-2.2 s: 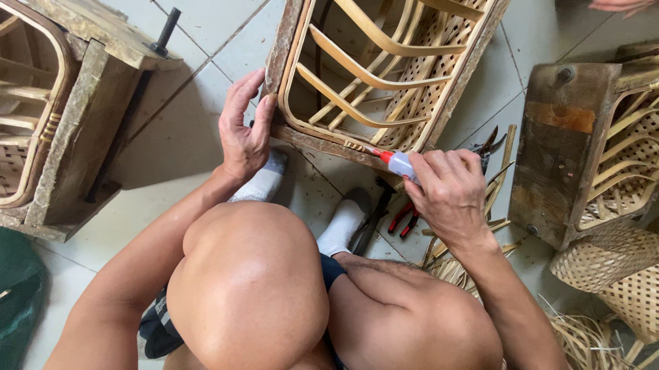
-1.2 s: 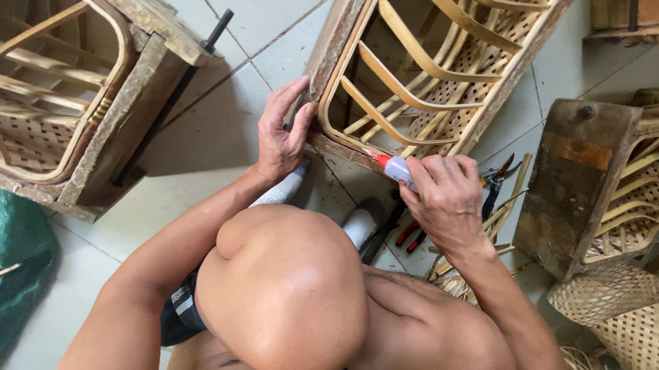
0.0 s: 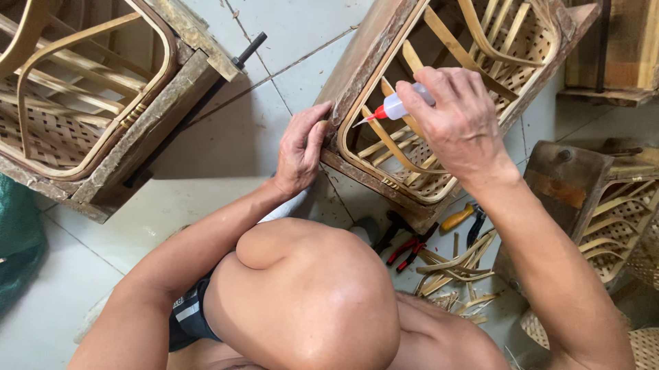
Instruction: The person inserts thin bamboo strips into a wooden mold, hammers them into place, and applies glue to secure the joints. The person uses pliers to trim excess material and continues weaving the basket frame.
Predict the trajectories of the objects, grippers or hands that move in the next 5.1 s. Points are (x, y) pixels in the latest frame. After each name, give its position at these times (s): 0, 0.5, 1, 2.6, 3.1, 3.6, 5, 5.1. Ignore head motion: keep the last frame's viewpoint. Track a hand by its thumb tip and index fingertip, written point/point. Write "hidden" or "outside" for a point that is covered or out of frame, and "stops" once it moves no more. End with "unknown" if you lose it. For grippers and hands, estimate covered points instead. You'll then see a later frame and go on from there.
small white glue bottle with red nozzle: (398, 105) (386, 88) (428, 40) outside outside outside outside outside
right hand: (407, 99)/(404, 83) (395, 76)/(398, 65) (447, 22)/(440, 19) outside unknown

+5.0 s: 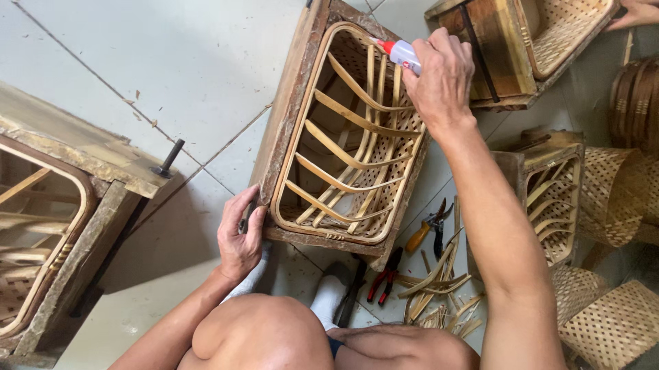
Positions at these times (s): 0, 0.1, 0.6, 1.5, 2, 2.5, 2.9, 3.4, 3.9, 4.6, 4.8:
small white glue bottle with red nozzle: (404, 54) (404, 54) (417, 64) (449, 82) (466, 94) (460, 118) (435, 141) (442, 140) (432, 162) (421, 192) (418, 213)
right hand: (405, 67)/(417, 55) (409, 68)/(420, 57) (422, 79)/(430, 64) (450, 90)/(462, 76) (464, 104)/(477, 88) (451, 130)/(457, 127) (444, 140)/(424, 145) (452, 141)/(435, 140) (440, 160)/(422, 164) (428, 193)/(411, 193) (424, 211)/(408, 206)

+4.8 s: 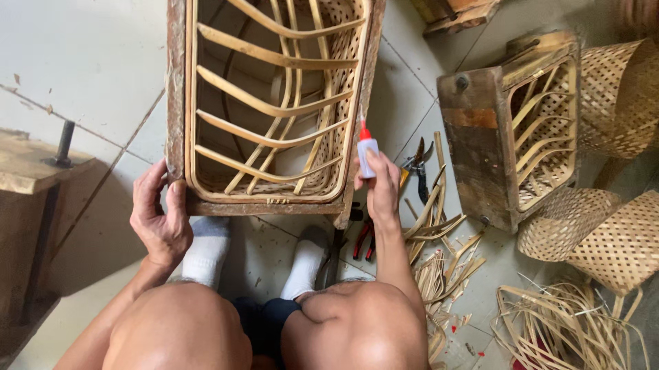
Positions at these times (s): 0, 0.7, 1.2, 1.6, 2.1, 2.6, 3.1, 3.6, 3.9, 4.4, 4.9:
small white glue bottle with red nozzle: (368, 155) (361, 193) (353, 211) (369, 225) (372, 208) (376, 204) (348, 215) (330, 219) (326, 220) (302, 219) (284, 218)
left hand: (176, 183)/(163, 162) (174, 182)/(163, 161) (176, 184)/(165, 163) (206, 195)/(171, 155) (218, 204)/(177, 155) (219, 204)/(178, 156) (218, 206)/(171, 158) (214, 207)/(168, 158) (215, 208)/(167, 159) (216, 206)/(167, 162) (202, 197)/(165, 166)
right hand: (372, 152)/(358, 150) (366, 191)/(353, 192) (358, 208)/(347, 212) (361, 234)/(371, 217) (372, 217)/(377, 196) (381, 211)/(381, 193) (351, 225)/(353, 205) (335, 229)/(336, 210) (326, 229)/(328, 210) (309, 229)/(305, 210) (292, 229)/(289, 211)

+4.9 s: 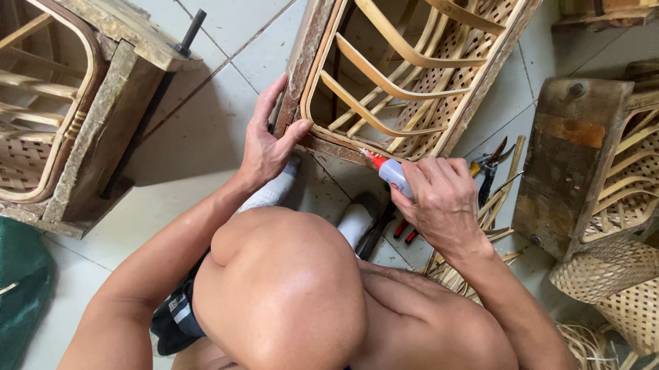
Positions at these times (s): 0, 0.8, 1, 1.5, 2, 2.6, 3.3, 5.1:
small white glue bottle with red nozzle: (393, 174) (367, 160) (365, 158) (358, 143) (341, 69) (333, 52) (354, 4) hidden
left hand: (308, 123)/(284, 76) (296, 119)/(282, 83) (295, 118)/(281, 84) (286, 116)/(280, 84) (285, 114)/(282, 88) (285, 113)/(282, 85) (287, 113)/(285, 84) (287, 106)/(284, 74)
right hand: (395, 188)/(405, 168) (374, 174)/(378, 153) (371, 170)/(376, 151) (369, 154)/(371, 129) (353, 58)/(339, 44) (345, 42)/(335, 25) outside unknown

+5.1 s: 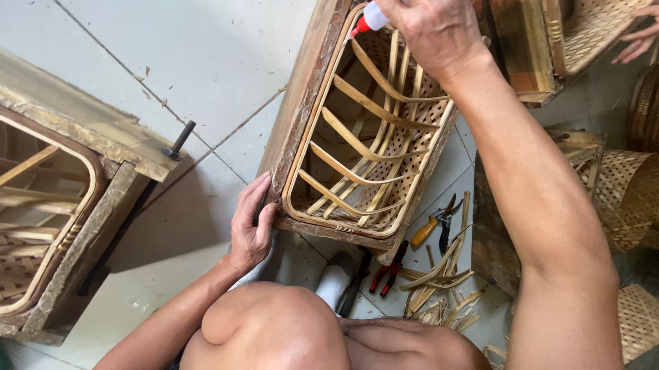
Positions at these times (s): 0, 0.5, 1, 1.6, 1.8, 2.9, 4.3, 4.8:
small white glue bottle with red nozzle: hidden outside outside (423, 30) (431, 38) (468, 72) (487, 115) (462, 145)

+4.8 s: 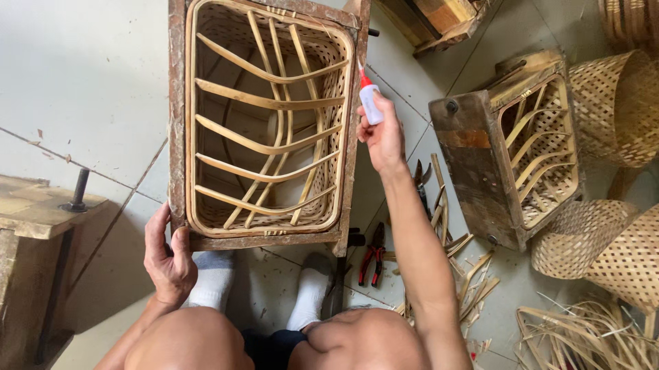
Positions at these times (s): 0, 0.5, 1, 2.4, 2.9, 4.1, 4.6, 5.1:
small white glue bottle with red nozzle: (371, 102) (368, 103) (368, 126) (355, 210) (358, 223) (373, 241) (366, 245) (342, 250)
left hand: (179, 228)/(167, 206) (182, 227)/(168, 205) (180, 228)/(168, 205) (170, 244)/(150, 220) (230, 259)/(229, 255) unknown
right hand: (380, 96)/(364, 96) (376, 101)/(358, 110) (374, 119)/(359, 131) (361, 208)/(349, 207) (364, 222)/(353, 222) (374, 250)/(377, 230) (367, 255)/(371, 235) (345, 257)/(347, 242)

